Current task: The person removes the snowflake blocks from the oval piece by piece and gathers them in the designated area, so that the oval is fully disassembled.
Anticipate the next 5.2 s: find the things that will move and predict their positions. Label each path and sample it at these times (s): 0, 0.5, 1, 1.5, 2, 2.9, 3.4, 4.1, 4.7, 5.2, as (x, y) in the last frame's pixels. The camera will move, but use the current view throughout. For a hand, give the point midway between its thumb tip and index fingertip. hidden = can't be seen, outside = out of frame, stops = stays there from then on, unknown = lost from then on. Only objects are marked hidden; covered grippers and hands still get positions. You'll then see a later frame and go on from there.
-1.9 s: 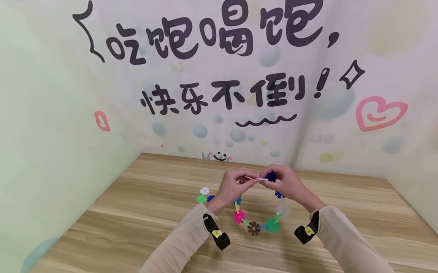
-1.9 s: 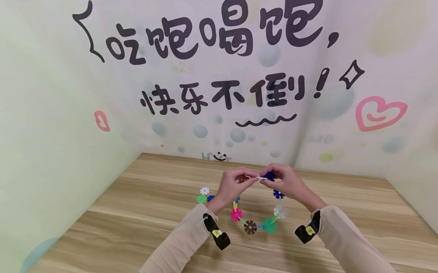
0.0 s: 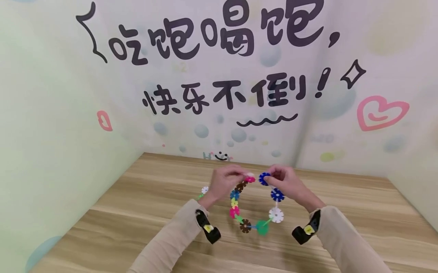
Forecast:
multicolored snowflake block chain: (246, 224) (260, 223) (260, 225) (260, 225) (259, 225) (259, 223) (258, 224) (259, 223) (263, 220) (265, 221)
white snowflake block: hidden (223, 167) (204, 179) (193, 188) (194, 192) stops
dark blue snowflake block: (265, 178) (277, 177) (277, 180) (275, 180) (274, 179) (273, 179) (266, 182) (260, 184) (258, 176) (256, 173)
white snowflake block: (272, 187) (284, 186) (284, 188) (283, 188) (282, 188) (280, 188) hidden hidden (267, 178) (267, 176)
dark blue snowflake block: (277, 195) (290, 193) (290, 195) (289, 195) (289, 195) (287, 193) (282, 194) (277, 195) (274, 182) (277, 175)
white snowflake block: (276, 205) (290, 203) (290, 205) (290, 205) (289, 205) (287, 204) (283, 204) (280, 203) (281, 192) hidden
right hand: (266, 179) (277, 178) (276, 180) (275, 180) (275, 180) (273, 180) (267, 182) (261, 184) (268, 177) (265, 177)

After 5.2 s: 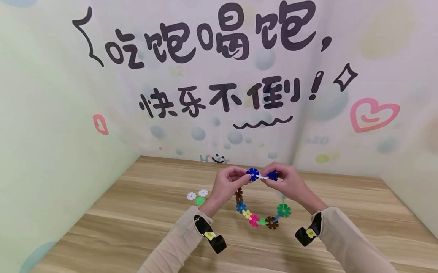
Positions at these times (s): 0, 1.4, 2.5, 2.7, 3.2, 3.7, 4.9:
multicolored snowflake block chain: (261, 221) (277, 214) (278, 219) (278, 220) (278, 220) (278, 221) (264, 227)
dark blue snowflake block: (253, 174) hidden (184, 201) (184, 202) stops
white snowflake block: (264, 177) (278, 170) (278, 173) (278, 173) (278, 172) (277, 173) (259, 180)
dark blue snowflake block: (273, 176) (290, 171) (289, 173) (290, 173) (289, 173) (289, 173) (269, 179)
right hand: (261, 178) (276, 172) (279, 176) (279, 176) (278, 175) (278, 175) (259, 181)

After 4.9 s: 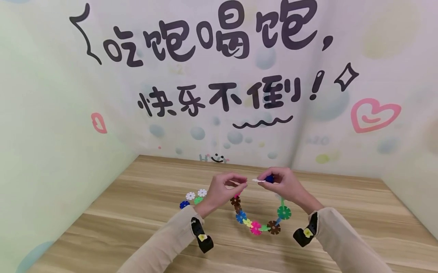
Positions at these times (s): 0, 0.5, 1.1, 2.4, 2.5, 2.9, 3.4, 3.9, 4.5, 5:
multicolored snowflake block chain: (264, 228) (264, 231) (260, 229) (266, 228) (267, 230) (261, 232) (269, 225) (277, 219) (278, 222) (279, 222)
white snowflake block: (259, 180) (257, 184) (253, 181) (255, 184) (255, 185) (248, 186) (219, 180) (196, 175) (179, 190) (177, 195)
dark blue snowflake block: (269, 179) (267, 181) (261, 180) (262, 182) (262, 183) (256, 184) (269, 179) (282, 175) (281, 178) (280, 179)

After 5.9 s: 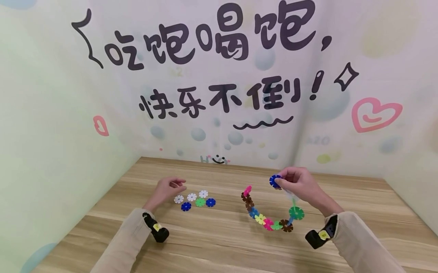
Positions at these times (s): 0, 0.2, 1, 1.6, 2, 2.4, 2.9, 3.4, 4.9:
multicolored snowflake block chain: (276, 225) (273, 225) (265, 227) (261, 217) (259, 210) (266, 216) (269, 219) (291, 214) (290, 225)
dark blue snowflake block: (276, 181) (273, 183) (261, 187) (254, 181) (250, 176) (252, 179) (252, 180) (220, 172) (197, 211)
white snowflake block: (285, 191) (283, 192) (272, 194) (263, 186) (259, 178) (262, 181) (261, 181) (294, 176) (288, 181)
left hand: (186, 185) (197, 182) (252, 188) (251, 184) (247, 178) (250, 181) (251, 179) (223, 171) (198, 210)
right hand: (275, 181) (272, 183) (260, 187) (258, 179) (259, 180) (260, 181) (260, 182) (289, 179) (286, 182)

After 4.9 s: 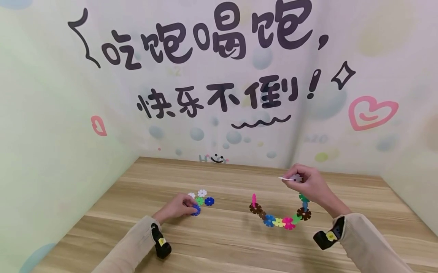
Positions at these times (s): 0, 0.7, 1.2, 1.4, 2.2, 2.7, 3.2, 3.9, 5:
multicolored snowflake block chain: (288, 223) (282, 224) (274, 226) (270, 226) (261, 231) (259, 222) (263, 222) (275, 216) (271, 218)
white snowflake block: (285, 179) (277, 181) (266, 183) (261, 183) (253, 185) (249, 180) (250, 181) (223, 170) (187, 206)
left hand: (197, 209) (208, 197) (237, 183) (246, 183) (250, 186) (246, 181) (247, 182) (227, 171) (189, 204)
right hand: (284, 180) (275, 182) (264, 184) (259, 185) (254, 187) (259, 179) (258, 180) (271, 174) (266, 177)

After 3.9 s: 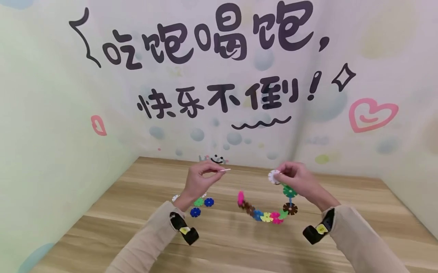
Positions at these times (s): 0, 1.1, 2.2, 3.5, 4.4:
multicolored snowflake block chain: (275, 218) (271, 219) (270, 220) (262, 220) (260, 208)
white snowflake block: (224, 171) (187, 206) (182, 213) hidden (180, 214)
left hand: (227, 172) (189, 204) (182, 211) (251, 184) (245, 177)
right hand: (272, 175) (266, 178) (265, 180) (255, 183) (257, 178)

